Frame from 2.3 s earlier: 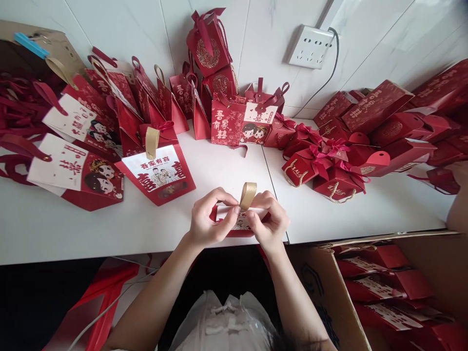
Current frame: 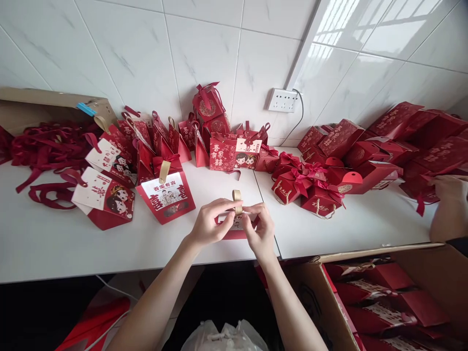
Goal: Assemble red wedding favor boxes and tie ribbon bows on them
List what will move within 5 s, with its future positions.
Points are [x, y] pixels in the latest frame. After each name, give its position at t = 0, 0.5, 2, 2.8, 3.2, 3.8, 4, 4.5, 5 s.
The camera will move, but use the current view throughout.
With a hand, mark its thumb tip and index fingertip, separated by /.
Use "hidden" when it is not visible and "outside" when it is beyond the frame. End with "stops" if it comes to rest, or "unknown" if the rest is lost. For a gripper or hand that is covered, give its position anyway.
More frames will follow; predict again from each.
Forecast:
red favor box with gold loop and solid front: [234, 225] [233, 221] [233, 219] [244, 257] [239, 248] [249, 238] [251, 238] [254, 274] [242, 246]
left hand: [235, 213]/[246, 204] [233, 205]/[244, 196] [234, 203]/[238, 188] [219, 285]/[222, 234] [230, 277]/[190, 225] [224, 243]/[232, 220] [224, 245]/[234, 223] [230, 282]/[238, 239] [229, 269]/[229, 235]
right hand: [245, 214]/[243, 213] [242, 206]/[242, 206] [242, 205]/[240, 205] [274, 209]/[280, 192] [258, 225]/[249, 218] [269, 214]/[255, 222] [268, 217]/[251, 227] [284, 234]/[271, 238] [316, 280]/[277, 235]

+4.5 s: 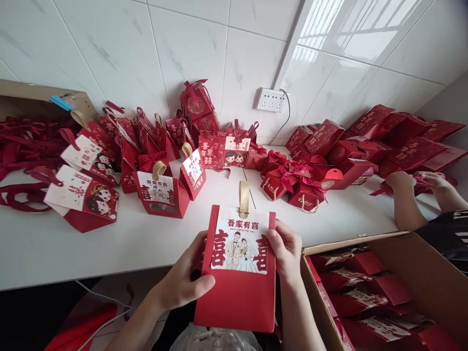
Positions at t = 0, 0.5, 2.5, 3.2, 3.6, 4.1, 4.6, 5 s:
red favor box with gold loop and solid front: [238, 267] [227, 241] hidden hidden hidden hidden hidden hidden
red favor box with gold loop and window: [162, 193] [162, 193] [158, 197] [182, 234] [184, 229] [186, 220] stops
left hand: [214, 276]/[224, 234] [213, 264]/[213, 230] [149, 174]/[129, 159] [189, 220]/[188, 223] [196, 207]/[197, 211] [193, 216]/[201, 196] stops
right hand: [267, 227]/[255, 232] [295, 268]/[262, 229] [300, 255]/[302, 258] [204, 219]/[198, 215] stops

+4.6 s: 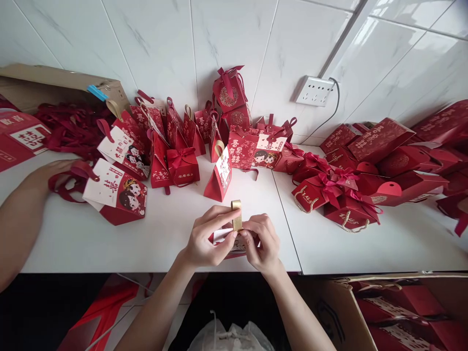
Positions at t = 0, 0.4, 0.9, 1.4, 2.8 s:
left hand: [233, 229]/[244, 211] [232, 230]/[244, 211] [234, 230]/[231, 198] [234, 229]/[232, 235] [239, 230]/[238, 236]

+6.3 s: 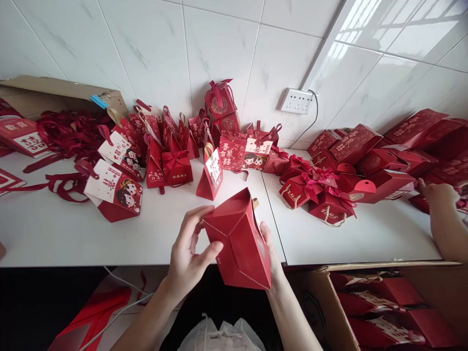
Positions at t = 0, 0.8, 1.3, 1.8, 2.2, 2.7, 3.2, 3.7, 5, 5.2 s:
red favor box with gold loop and window: [240, 242] [229, 274] [225, 246] [224, 242] [228, 242] [228, 242] [228, 241] [228, 242] [250, 251] [251, 255]
left hand: [219, 238]/[212, 209] [209, 221]/[217, 211] [218, 228]/[221, 231] [223, 228]/[232, 225] [225, 228]/[235, 225] [224, 225]/[233, 224] [225, 225]/[234, 224] [225, 225]/[234, 223] [232, 276]/[220, 228] [232, 282]/[222, 233]
right hand: [261, 220]/[239, 221] [255, 239]/[244, 241] [244, 234]/[238, 219] [234, 228]/[231, 225] [236, 229]/[233, 228] [236, 228]/[234, 229] [236, 228]/[234, 230] [235, 227]/[234, 230] [289, 223]/[286, 228] [290, 223]/[287, 230]

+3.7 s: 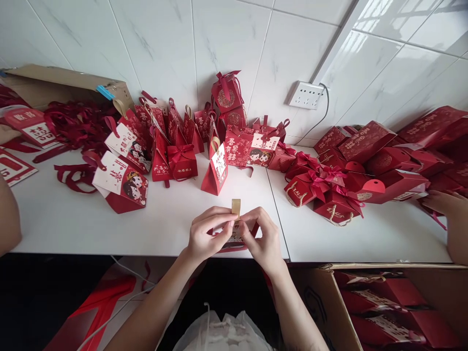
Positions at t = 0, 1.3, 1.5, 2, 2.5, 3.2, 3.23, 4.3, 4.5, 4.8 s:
red favor box with gold loop and window: [234, 237] [256, 247] [257, 251] [251, 240] [250, 230] [237, 229] [237, 229] [233, 234] [232, 235] [231, 238]
left hand: [231, 220]/[240, 218] [237, 270]/[228, 222] [237, 275]/[229, 228] [231, 261]/[223, 217] [241, 234]/[239, 211] [237, 211]/[251, 209] [237, 211]/[251, 208] [239, 212]/[244, 207] stops
right hand: [241, 222]/[240, 225] [296, 220]/[293, 225] [297, 220]/[293, 227] [303, 223]/[298, 227] [266, 219]/[266, 223] [244, 215]/[244, 216] stops

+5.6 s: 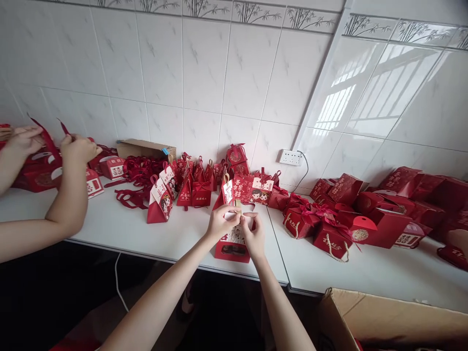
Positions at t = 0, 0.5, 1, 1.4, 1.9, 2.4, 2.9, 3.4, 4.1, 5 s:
red favor box with gold loop and window: [234, 241] [234, 239] [234, 239] [232, 243] [233, 243] [232, 241] [232, 241] [232, 240] [234, 226] [243, 211]
left hand: [238, 214]/[241, 211] [220, 244]/[216, 222] [210, 262]/[214, 254] [210, 259]/[213, 247] [212, 241]/[210, 238] [212, 236]/[210, 233] [212, 232]/[211, 229] [212, 225]/[210, 223] [224, 208]/[223, 213] [231, 195]/[223, 187]
right hand: [242, 216]/[242, 217] [244, 217]/[244, 219] [244, 218]/[245, 219] [243, 219]/[244, 220] [243, 219]/[244, 219] [243, 218]/[244, 219] [243, 218]/[244, 218] [243, 218]/[243, 219] [243, 205]/[243, 209] [251, 202]/[251, 203]

